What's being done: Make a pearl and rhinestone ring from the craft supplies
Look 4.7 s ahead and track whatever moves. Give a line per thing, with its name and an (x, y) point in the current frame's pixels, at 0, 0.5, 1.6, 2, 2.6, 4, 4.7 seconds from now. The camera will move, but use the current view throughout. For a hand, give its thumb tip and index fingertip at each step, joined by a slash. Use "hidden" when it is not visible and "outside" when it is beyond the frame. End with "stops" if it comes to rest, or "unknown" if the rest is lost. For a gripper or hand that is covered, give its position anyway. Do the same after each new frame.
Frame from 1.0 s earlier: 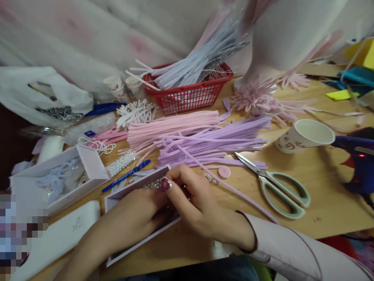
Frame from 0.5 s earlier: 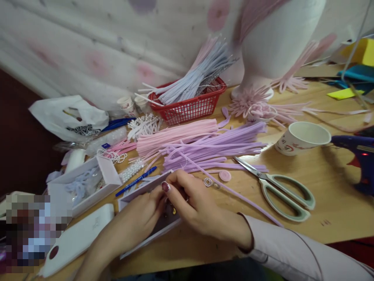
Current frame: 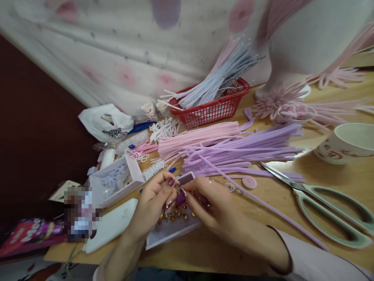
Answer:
small rhinestone bead: (177, 183) (179, 185) (182, 189) (181, 189) (181, 189) (177, 191) hidden
left hand: (173, 176)/(174, 186) (178, 178)/(180, 186) (178, 180)/(178, 190) (177, 178)/(178, 189) (177, 180)/(178, 190) (169, 190)/(176, 191) (168, 182)/(172, 186)
right hand: (188, 194)/(183, 200) (189, 197)/(190, 209) (187, 197)/(190, 209) (188, 197)/(192, 210) (188, 195)/(192, 208) (182, 203)/(179, 197) (181, 197)/(183, 207)

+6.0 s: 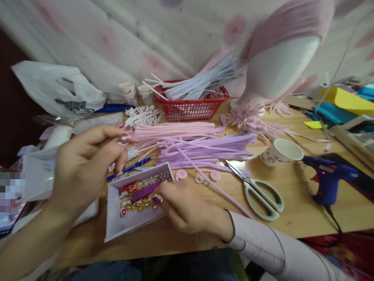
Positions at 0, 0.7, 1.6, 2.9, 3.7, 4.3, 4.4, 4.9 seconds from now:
round pearl and rhinestone setting: (199, 179) (199, 179) (202, 178) hidden (164, 171) stops
left hand: (126, 144)/(137, 145) (195, 174)/(197, 180) (199, 176)/(198, 180) (158, 153)/(161, 146) (165, 175)/(169, 170) (160, 173)/(168, 167) (160, 173)/(166, 167) (161, 172)/(161, 163)
right hand: (159, 201)/(158, 208) (157, 233)/(155, 233) (147, 238)/(151, 234) unknown

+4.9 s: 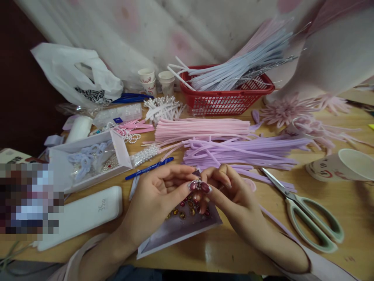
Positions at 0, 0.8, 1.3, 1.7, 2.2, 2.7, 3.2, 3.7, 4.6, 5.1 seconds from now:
round pearl and rhinestone setting: (199, 184) (199, 184) (199, 184) (200, 184) (199, 185) (198, 184) (199, 183) (197, 184) (198, 183) (188, 179)
left hand: (194, 184)/(194, 171) (196, 183)/(192, 171) (194, 184)/(192, 171) (195, 185)/(191, 172) (196, 188)/(191, 175) (198, 189)/(194, 177) (196, 185)/(197, 181) (195, 185)/(196, 180) (194, 185)/(195, 180) (184, 176)/(186, 172)
right hand: (204, 185)/(223, 190) (205, 183)/(223, 189) (205, 183)/(224, 189) (206, 183)/(224, 190) (205, 183)/(223, 190) (203, 183)/(219, 191) (204, 184)/(221, 190) (201, 189)/(222, 189) (203, 184)/(220, 188) (224, 171)/(208, 183)

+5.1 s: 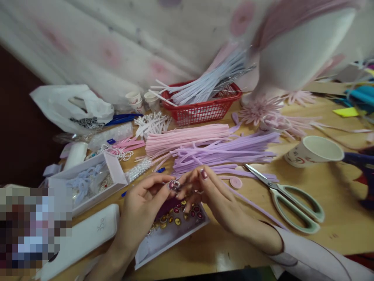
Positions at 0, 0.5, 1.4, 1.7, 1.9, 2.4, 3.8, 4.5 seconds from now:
round pearl and rhinestone setting: (176, 185) (165, 184) (188, 178) (195, 176) stops
left hand: (171, 183)/(172, 179) (178, 182)/(177, 173) (180, 176)/(197, 169) (173, 181)/(183, 179) (178, 188)/(192, 180) (186, 191)/(199, 185) (205, 209)/(213, 204) (198, 204)/(211, 197)
right hand: (198, 172)/(188, 185) (201, 176)/(194, 190) (209, 174)/(206, 204) (194, 245)/(209, 253) (203, 218)/(212, 246) (211, 154)/(196, 180) (211, 155)/(198, 166) (206, 160)/(194, 174)

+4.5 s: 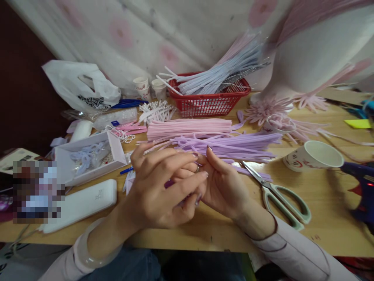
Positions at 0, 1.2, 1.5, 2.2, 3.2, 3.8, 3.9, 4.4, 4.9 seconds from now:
small clear bead: hidden hidden hidden hidden (166, 167) (154, 162) (156, 164) (158, 175) (160, 170)
left hand: (189, 183)/(202, 178) (171, 188)/(173, 193) unknown
right hand: (204, 149)/(190, 157) (190, 154)/(193, 163) (189, 154)/(192, 163) (187, 155)/(191, 164) (179, 183)/(172, 191) (168, 179)/(165, 189) (168, 181)/(165, 192) (166, 188)/(173, 203) (167, 186)/(175, 198)

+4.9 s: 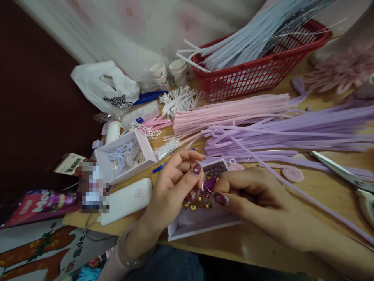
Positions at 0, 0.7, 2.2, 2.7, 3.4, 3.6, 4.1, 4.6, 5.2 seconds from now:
left hand: (201, 165)/(202, 160) (208, 173)/(210, 168) (197, 174)/(197, 175) (193, 215)/(188, 224) (216, 208)/(220, 219) (217, 207)/(218, 221) (213, 207)/(219, 218) (214, 203)/(219, 214) (203, 200)/(206, 208)
right hand: (215, 197)/(230, 214) (218, 205)/(233, 220) (220, 200)/(218, 204) (220, 194)/(211, 191) (218, 198)/(212, 196) (218, 199)/(213, 198) (219, 196)/(216, 197) (218, 196)/(215, 199) (217, 197)/(214, 194)

